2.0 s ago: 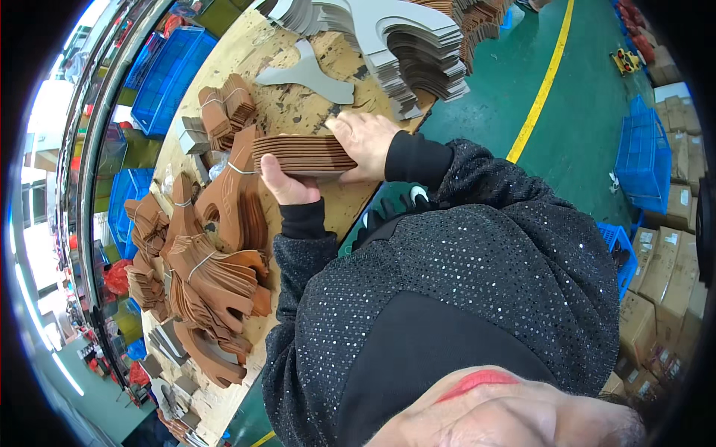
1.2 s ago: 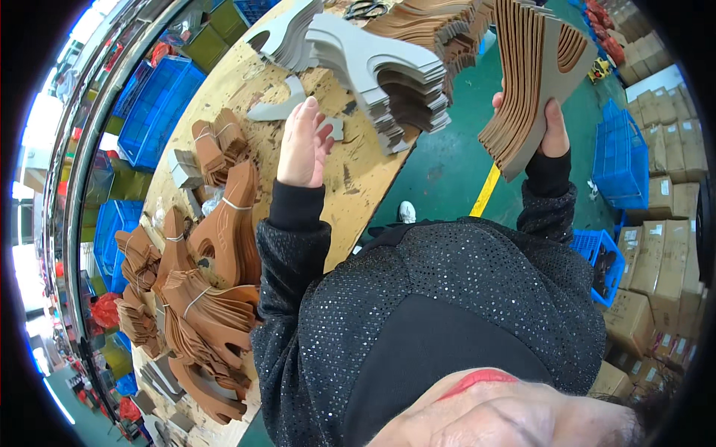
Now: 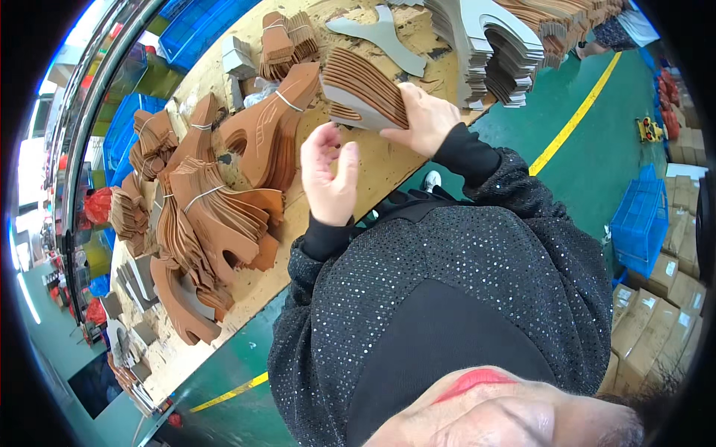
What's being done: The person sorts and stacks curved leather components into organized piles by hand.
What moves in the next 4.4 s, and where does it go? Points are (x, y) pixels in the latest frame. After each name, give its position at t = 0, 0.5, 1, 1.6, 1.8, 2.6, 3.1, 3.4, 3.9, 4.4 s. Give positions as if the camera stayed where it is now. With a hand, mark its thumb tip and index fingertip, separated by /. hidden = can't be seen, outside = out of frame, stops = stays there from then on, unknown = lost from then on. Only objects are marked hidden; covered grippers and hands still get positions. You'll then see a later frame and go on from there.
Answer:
stack of brown leather pieces with gray backing: (364, 93) (363, 76) (362, 77) (575, 147) (582, 154) (575, 123) (564, 83) (559, 88) (558, 101) (591, 50)
left hand: (355, 146)/(332, 124) (384, 114)/(360, 104) (370, 100)/(366, 98) (449, 5)/(436, 18) (466, 14)/(481, 32) (463, 18)/(473, 28) (464, 17)/(471, 29) unknown
right hand: (388, 131)/(402, 92) (384, 119)/(405, 92) (398, 106)/(408, 76) (563, 165)/(569, 139) (576, 174)/(578, 149) (572, 135)/(573, 115) (561, 98)/(568, 89) (553, 105)/(559, 90) (555, 120)/(556, 106) (616, 44)/(583, 21)

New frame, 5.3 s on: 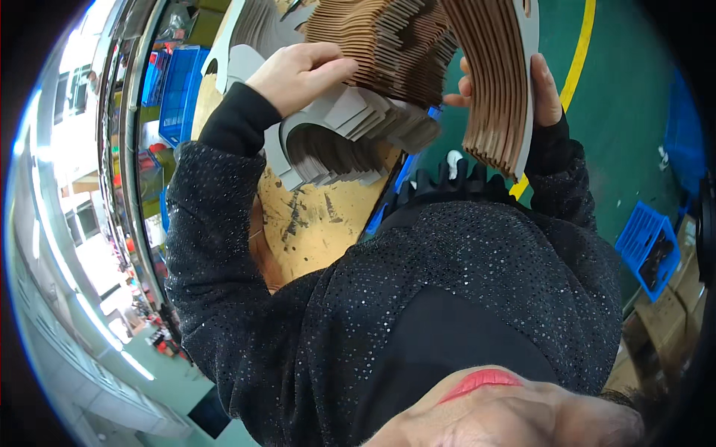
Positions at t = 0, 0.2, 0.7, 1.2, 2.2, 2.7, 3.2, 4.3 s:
stack of brown leather pieces with gray backing: (498, 73) (485, 85) (500, 105) (501, 108) (436, 81) (414, 57) (397, 73) (408, 77)
left hand: (344, 67)/(333, 70) (342, 77)/(332, 78) (358, 79)/(363, 52) (351, 75)/(353, 45) (360, 63)/(337, 57) (362, 69)/(358, 62) (352, 63)/(360, 43) (354, 64)/(359, 54)
right hand: (544, 56)/(468, 49) (529, 75)/(456, 67) (549, 99)/(475, 82) (549, 107)/(476, 86) (467, 78)/(398, 57) (441, 92)/(398, 61) (415, 125)/(389, 69) (431, 110)/(406, 79)

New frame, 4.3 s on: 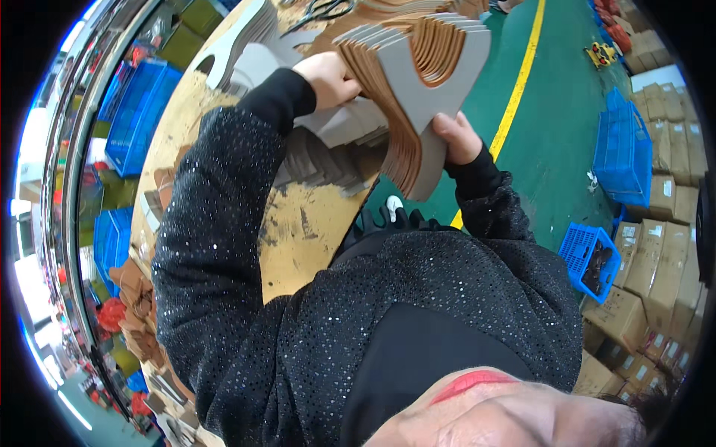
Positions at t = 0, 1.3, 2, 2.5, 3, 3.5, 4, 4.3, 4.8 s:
stack of brown leather pieces with gray backing: (416, 95) (421, 94) (413, 99) (414, 106) (413, 104) (413, 100) (414, 96) (419, 90) (464, 76)
thick stack of gray curved pieces: (330, 140) (330, 140) (328, 153) (313, 175) (298, 191) (231, 172) stops
left hand: (353, 86)/(357, 80) (377, 108)/(362, 107) (383, 139)/(362, 129) (376, 164)/(343, 152) (355, 187)/(324, 167) (356, 151)/(336, 135) (371, 116)/(363, 109) (372, 110)/(370, 103) (348, 66)/(366, 90)
right hand: (437, 119)/(407, 100) (441, 82)/(410, 79) (432, 95)/(404, 96) (431, 95)/(402, 97) (434, 92)/(408, 99) (429, 95)/(401, 96) (427, 101)/(400, 101) (447, 112)/(411, 99) (508, 69)/(428, 47)

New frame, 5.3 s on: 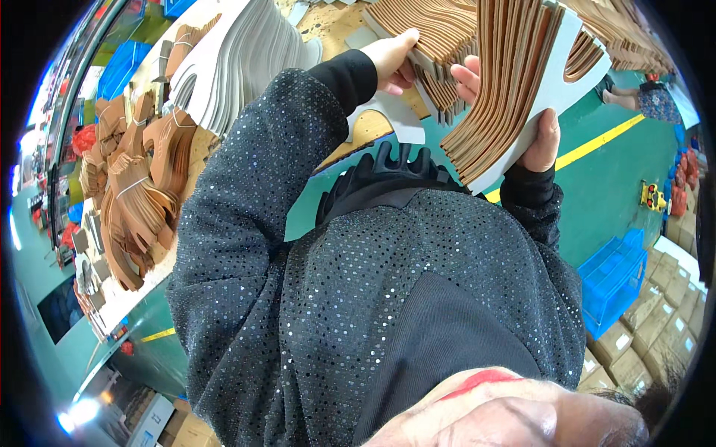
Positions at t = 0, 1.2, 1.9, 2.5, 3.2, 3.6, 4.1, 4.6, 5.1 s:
stack of brown leather pieces with gray backing: (520, 89) (431, 67) (434, 56) (447, 56) (452, 73) (477, 78) (545, 133) (521, 133) (422, 72)
single gray Y-shaped piece: (386, 107) (386, 107) (355, 59) (351, 63) (363, 34) (390, 38) (425, 61) (416, 60) hidden
left hand: (415, 33)/(417, 68) (391, 74)/(393, 68) (375, 103)/(358, 87) (374, 87)/(365, 90) (412, 39)/(423, 53) (421, 46)/(432, 38) (427, 28)/(429, 48) (435, 33)/(436, 51) (398, 37)/(411, 30)
right hand: (557, 110)/(489, 53) (401, 97)/(401, 80) (429, 89)/(425, 75) (452, 91)/(448, 62) (461, 120)/(455, 83) (501, 128)/(469, 86) (575, 172)/(539, 86) (529, 170)/(508, 117) (399, 114)/(396, 80)

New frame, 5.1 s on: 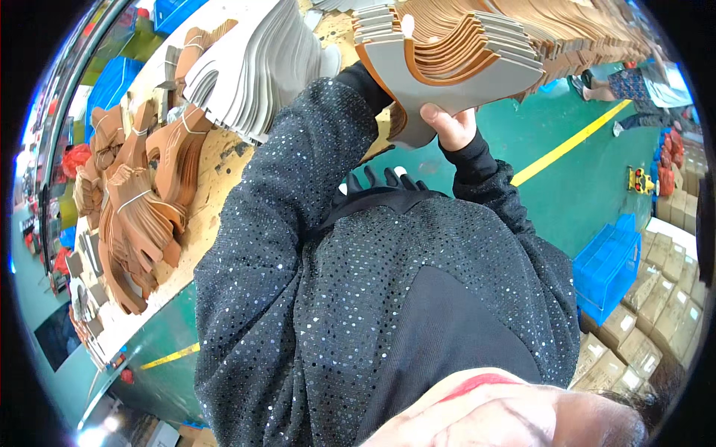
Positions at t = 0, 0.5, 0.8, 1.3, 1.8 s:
thick stack of gray curved pieces: (257, 69) (257, 69) (281, 82) (276, 89) (259, 46)
single gray Y-shaped piece: hidden hidden hidden (229, 56) (317, 52)
left hand: (416, 44)/(425, 38) (363, 33)/(369, 20) (262, 66)/(234, 36) (242, 78)/(200, 56) (292, 36)/(312, 29)

